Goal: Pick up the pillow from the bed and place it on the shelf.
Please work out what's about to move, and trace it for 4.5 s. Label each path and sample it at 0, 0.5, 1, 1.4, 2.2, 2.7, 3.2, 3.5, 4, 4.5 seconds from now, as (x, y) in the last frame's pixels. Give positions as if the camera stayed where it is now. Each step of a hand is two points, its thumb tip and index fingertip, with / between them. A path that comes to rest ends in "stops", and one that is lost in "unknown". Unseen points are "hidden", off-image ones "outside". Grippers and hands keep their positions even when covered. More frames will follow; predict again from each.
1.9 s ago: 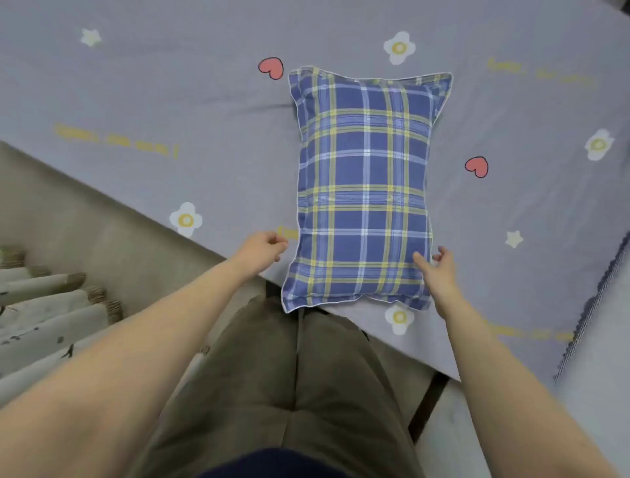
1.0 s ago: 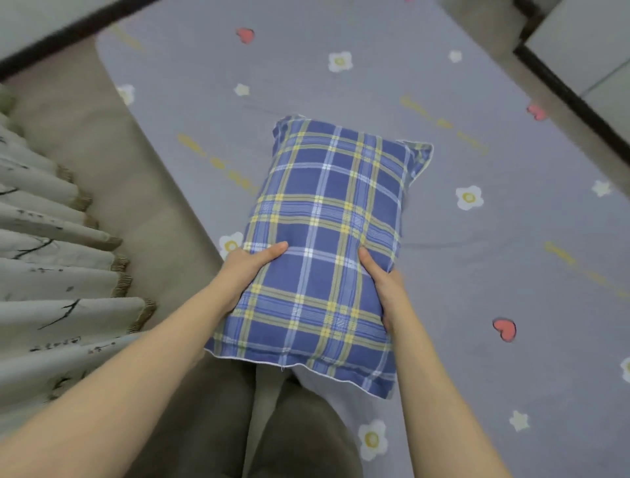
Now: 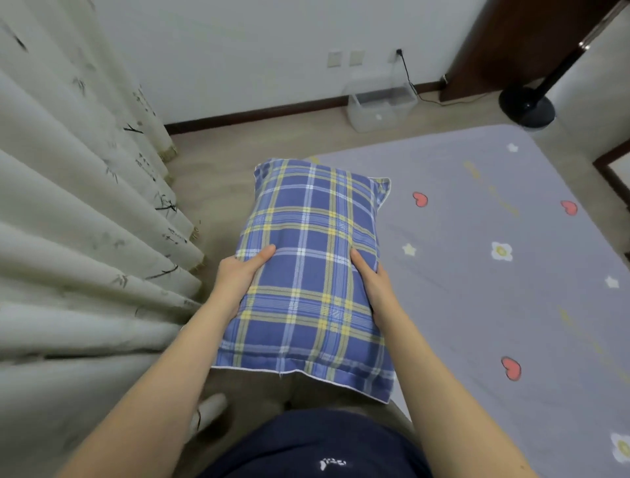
blue plaid pillow: (307, 261) (270, 134) (249, 47) (307, 26) (425, 8) (513, 13) (615, 29) outside outside outside
left hand: (276, 246)/(266, 257) (236, 110)/(232, 128) (222, 3)/(219, 26) outside/(289, 1) outside outside outside/(624, 7) outside outside outside
right hand: (350, 251)/(352, 249) (301, 114)/(305, 125) (281, 32)/(286, 50) (337, 16)/(339, 38) (451, 8)/(443, 30) (538, 21)/(528, 33) outside/(627, 53) outside outside outside

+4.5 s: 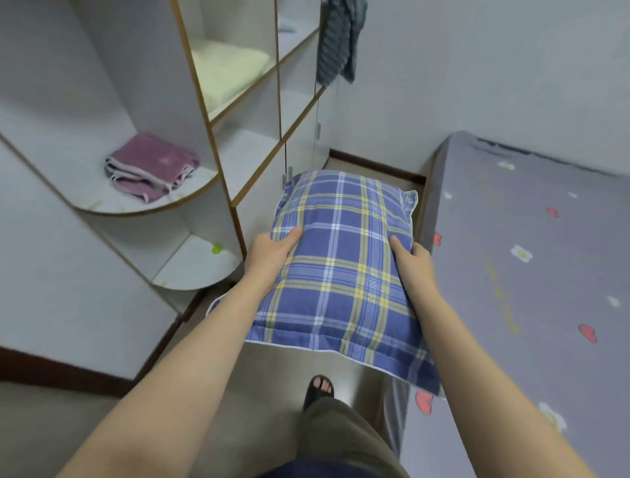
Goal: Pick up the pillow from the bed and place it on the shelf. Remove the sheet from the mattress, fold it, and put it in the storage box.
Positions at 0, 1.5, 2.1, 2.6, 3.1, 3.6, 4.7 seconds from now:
blue plaid pillow: (340, 256) outside outside outside outside outside hidden
left hand: (304, 222)/(295, 233) outside outside outside outside outside (486, 55)/(485, 58)
right hand: (391, 233)/(391, 244) outside outside outside outside outside (498, 75)/(500, 73)

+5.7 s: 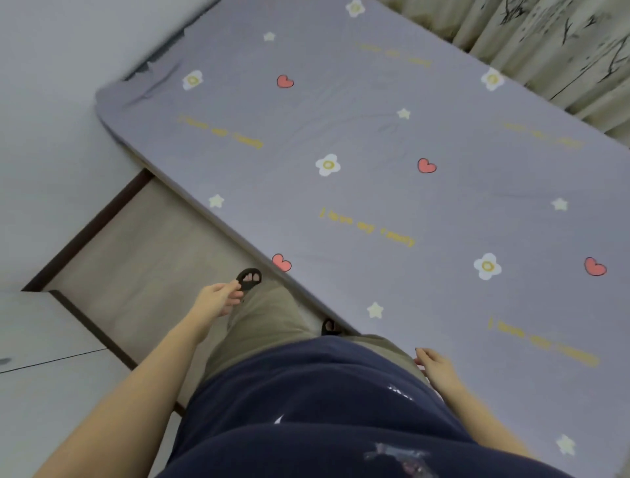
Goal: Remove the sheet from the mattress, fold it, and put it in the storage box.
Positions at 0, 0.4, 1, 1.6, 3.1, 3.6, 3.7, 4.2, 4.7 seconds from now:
lavender patterned bed sheet: (423, 197) (423, 197) (423, 197) (423, 197) (220, 51) (250, 55) (251, 52) (271, 72) (296, 75)
left hand: (236, 283)/(242, 290) (132, 290)/(138, 300) (123, 178)/(132, 189) (84, 109)/(89, 114) (127, 66)/(111, 62) (151, 124)/(163, 131) (167, 120)/(167, 125) (166, 89)/(163, 99) (178, 131)/(216, 103)
right hand: (416, 349)/(412, 354) (292, 246)/(292, 251) (282, 242)/(286, 252) (169, 127)/(182, 134) (148, 124)/(138, 118) (176, 99)/(168, 99) (173, 94)/(170, 89) (198, 180)/(195, 176) (208, 139)/(206, 141)

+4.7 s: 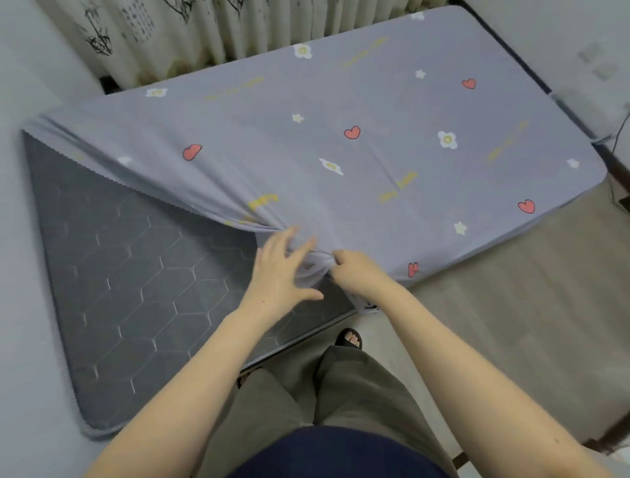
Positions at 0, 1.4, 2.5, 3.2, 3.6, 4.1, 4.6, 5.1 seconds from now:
lavender patterned bed sheet: (349, 148) (398, 128) (529, 107) (509, 82) (515, 65) (521, 74) (617, 54) (592, 49)
left hand: (320, 293)/(310, 239) (427, 236)/(424, 228) (516, 170)/(509, 176) (545, 137)/(535, 123) (566, 105)/(559, 108) (563, 120)/(566, 114) outside outside
right hand: (333, 268)/(332, 272) (421, 257)/(433, 258) (522, 152)/(538, 159) (559, 161)/(557, 172) (570, 154)/(564, 147) (610, 161)/(589, 166) outside (602, 147)/(588, 142)

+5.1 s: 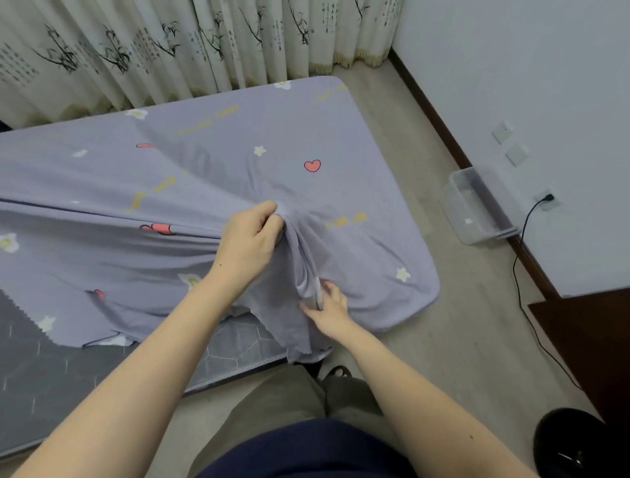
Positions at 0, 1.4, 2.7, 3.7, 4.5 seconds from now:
lavender patterned bed sheet: (207, 202) (292, 181) (370, 174) (400, 88) (310, 51)
left hand: (274, 217)/(262, 234) (398, 214)/(394, 221) (480, 187)/(471, 188) (486, 82)/(501, 85) (369, 50)/(371, 50)
right hand: (301, 304)/(315, 286) (387, 267)/(389, 281) (462, 198)/(451, 204) (451, 121)/(435, 123) (386, 37)/(366, 36)

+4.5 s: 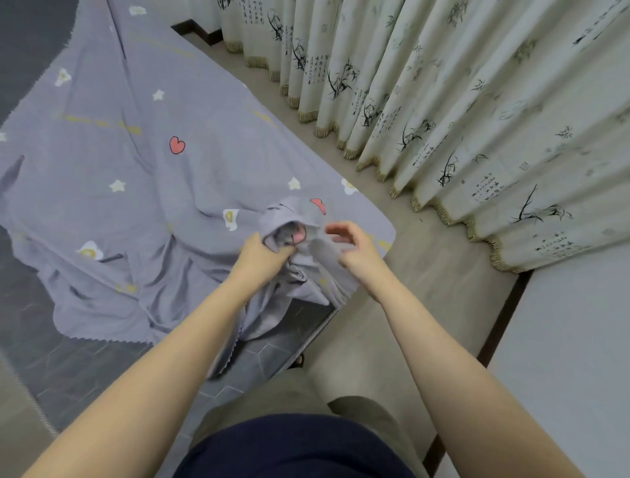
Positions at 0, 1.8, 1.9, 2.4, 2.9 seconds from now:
lavender patterned bed sheet: (167, 177) (358, 102) (354, 97) (370, 65) (374, 20)
left hand: (291, 247)/(289, 250) (465, 125)/(464, 133) (466, 112)/(455, 129) (423, 95)/(408, 127) (411, 83)/(417, 78)
right hand: (344, 259)/(326, 233) (458, 171)/(456, 174) (459, 167)/(455, 172) (437, 62)/(428, 73) (417, 61)/(400, 58)

